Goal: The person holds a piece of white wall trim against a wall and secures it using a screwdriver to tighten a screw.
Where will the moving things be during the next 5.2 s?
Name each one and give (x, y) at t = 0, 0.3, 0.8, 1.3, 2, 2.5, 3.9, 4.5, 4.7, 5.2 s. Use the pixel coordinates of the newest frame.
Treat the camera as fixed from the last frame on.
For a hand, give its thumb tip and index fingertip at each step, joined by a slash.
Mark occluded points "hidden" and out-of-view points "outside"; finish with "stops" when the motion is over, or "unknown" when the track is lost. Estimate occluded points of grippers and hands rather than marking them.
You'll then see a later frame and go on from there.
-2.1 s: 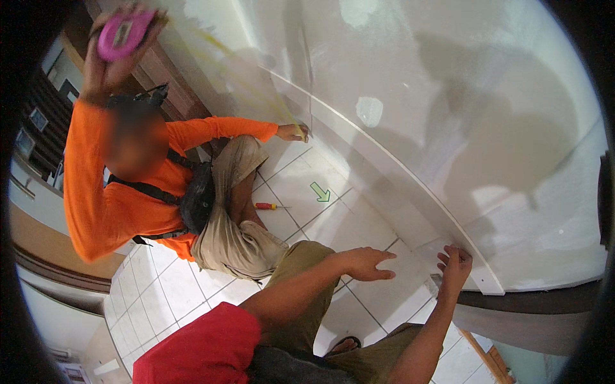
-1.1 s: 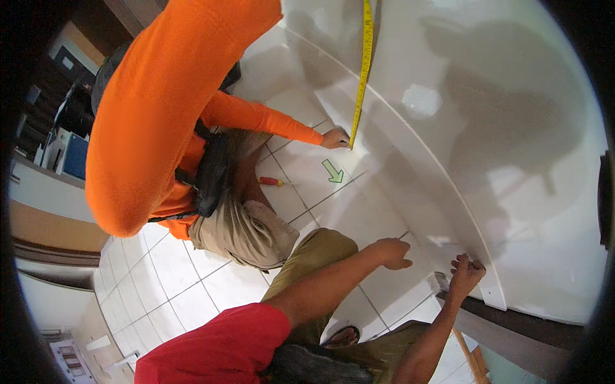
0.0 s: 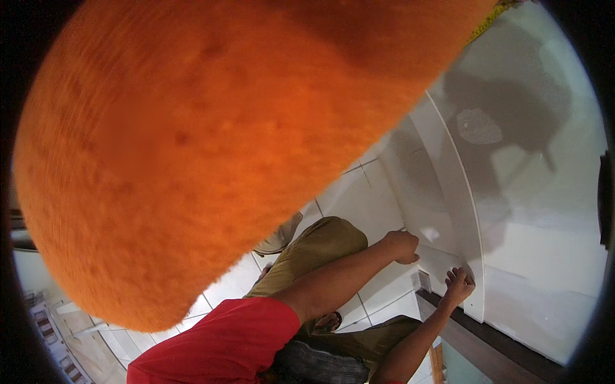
left hand: (415, 261)/(408, 247) (415, 261)/(407, 247) (413, 260)/(406, 246) (410, 260)/(405, 243) (410, 260)/(404, 244) (410, 260)/(404, 244) (403, 256)/(395, 243) (405, 258)/(396, 244) stops

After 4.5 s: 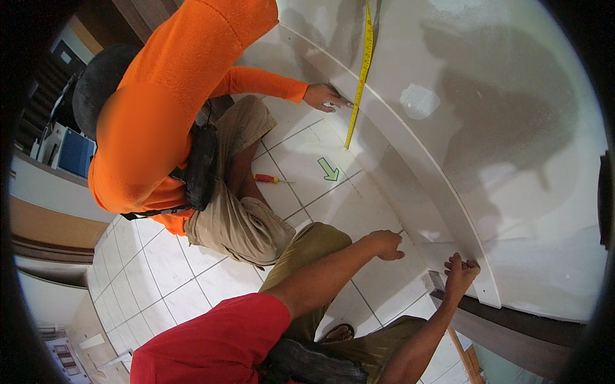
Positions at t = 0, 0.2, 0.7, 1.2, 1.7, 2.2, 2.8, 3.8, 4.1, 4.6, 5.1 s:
left hand: (402, 256)/(393, 245) (403, 257)/(393, 246) (402, 258)/(396, 242) (402, 258)/(396, 243) (401, 255)/(393, 244) (401, 256)/(394, 243) (400, 256)/(392, 244) (400, 256)/(393, 243) (401, 257)/(392, 246) (401, 257)/(393, 245) (433, 226)/(443, 205)

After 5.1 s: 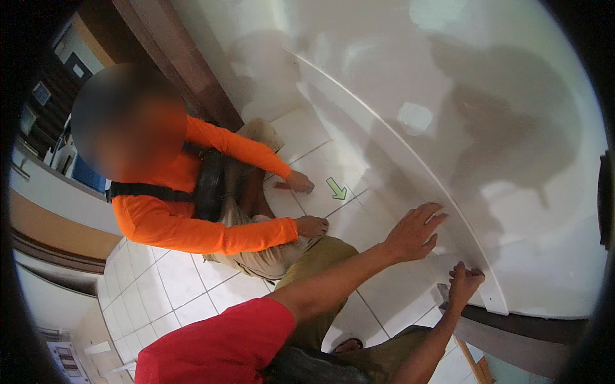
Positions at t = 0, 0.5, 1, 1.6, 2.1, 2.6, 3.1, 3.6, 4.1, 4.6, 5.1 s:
left hand: (436, 236)/(444, 215) (440, 214)/(455, 204) (390, 163)/(397, 136) (408, 205)/(417, 160) (403, 204)/(414, 158) (402, 198)/(413, 157) (401, 202)/(414, 158) (402, 200)/(415, 157) (403, 199)/(413, 156) (388, 293)/(389, 280) (386, 349)/(388, 336)
right hand: (462, 263)/(471, 268) (458, 264)/(469, 267) (456, 264)/(468, 266) (448, 272)/(464, 269) (374, 302)/(383, 299) (370, 300)/(379, 298) (372, 301)/(380, 299) (372, 300)/(381, 298) (377, 296)/(383, 293) (469, 254)/(463, 263) (459, 262)/(461, 270)

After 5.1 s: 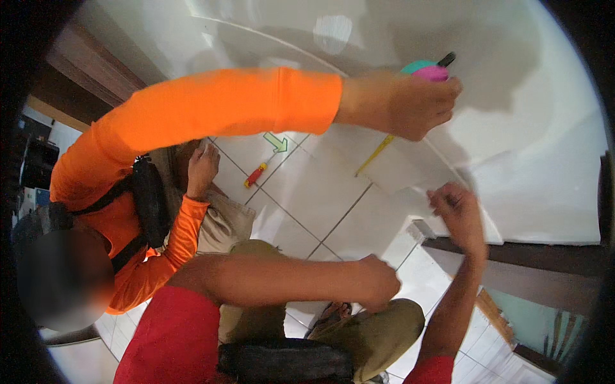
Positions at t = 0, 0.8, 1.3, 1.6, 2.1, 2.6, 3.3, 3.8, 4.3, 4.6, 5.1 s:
left hand: (378, 305)/(376, 289) (373, 279)/(369, 272) (363, 279)/(368, 274) (370, 279)/(367, 272) (373, 281)/(369, 274) (371, 282)/(368, 274) (362, 275)/(364, 270) (397, 150)/(372, 127) (373, 91)/(337, 73) (365, 98)/(335, 75) (349, 85)/(326, 65)
right hand: (432, 196)/(436, 204) (462, 210)/(458, 219) (479, 196)/(474, 212) (478, 196)/(477, 210) (479, 196)/(478, 211) (480, 199)/(478, 212) (449, 194)/(450, 202) (431, 208)/(433, 212) (417, 202)/(420, 206) (412, 199)/(414, 202) (420, 201)/(422, 204)

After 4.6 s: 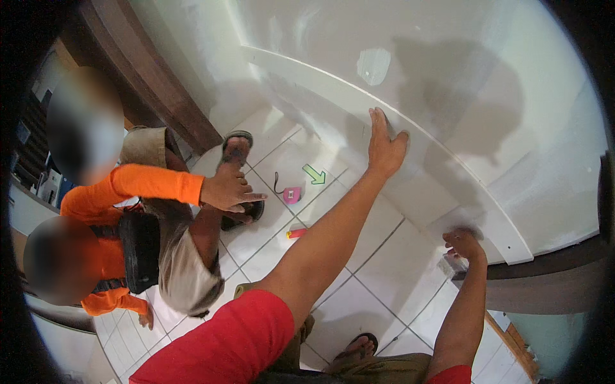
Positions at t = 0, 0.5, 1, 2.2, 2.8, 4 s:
red and yellow screwdriver: (298, 232) (298, 232) (298, 232) (298, 232) (298, 232) (320, 235)
left hand: (403, 131)/(375, 110) (387, 119)/(367, 102) (382, 119)/(367, 105) (376, 126)/(360, 104) (330, 191)/(329, 180) (322, 246)/(314, 246)
right hand: (445, 236)/(447, 240) (454, 237)/(455, 241) (454, 236)/(456, 242) (449, 239)/(450, 239) (458, 229)/(460, 231) (400, 251)/(408, 244)

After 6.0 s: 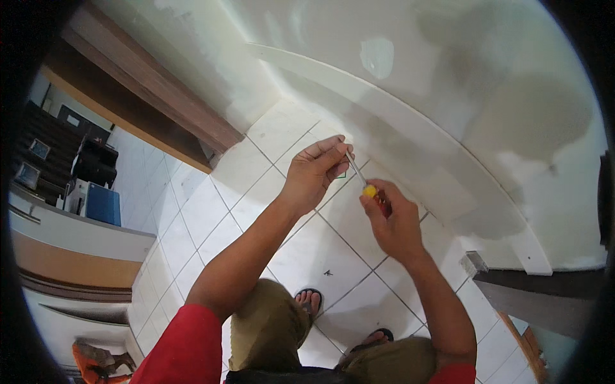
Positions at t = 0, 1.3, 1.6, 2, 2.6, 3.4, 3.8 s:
red and yellow screwdriver: (371, 192) (341, 145) (336, 138) stops
small dark screw: (345, 149) (373, 118) (363, 108) stops
left hand: (338, 146)/(343, 140) (374, 119)/(373, 129) (361, 110)/(364, 119) (362, 111)/(366, 120) (363, 109)/(368, 120) (362, 123)/(365, 135) (353, 123)/(360, 132)
right hand: (366, 199)/(369, 185) (334, 150)/(344, 150) (331, 145)/(342, 144) (332, 143)/(347, 143) (336, 142)/(345, 142) (332, 151)/(340, 158) (329, 151)/(333, 156)

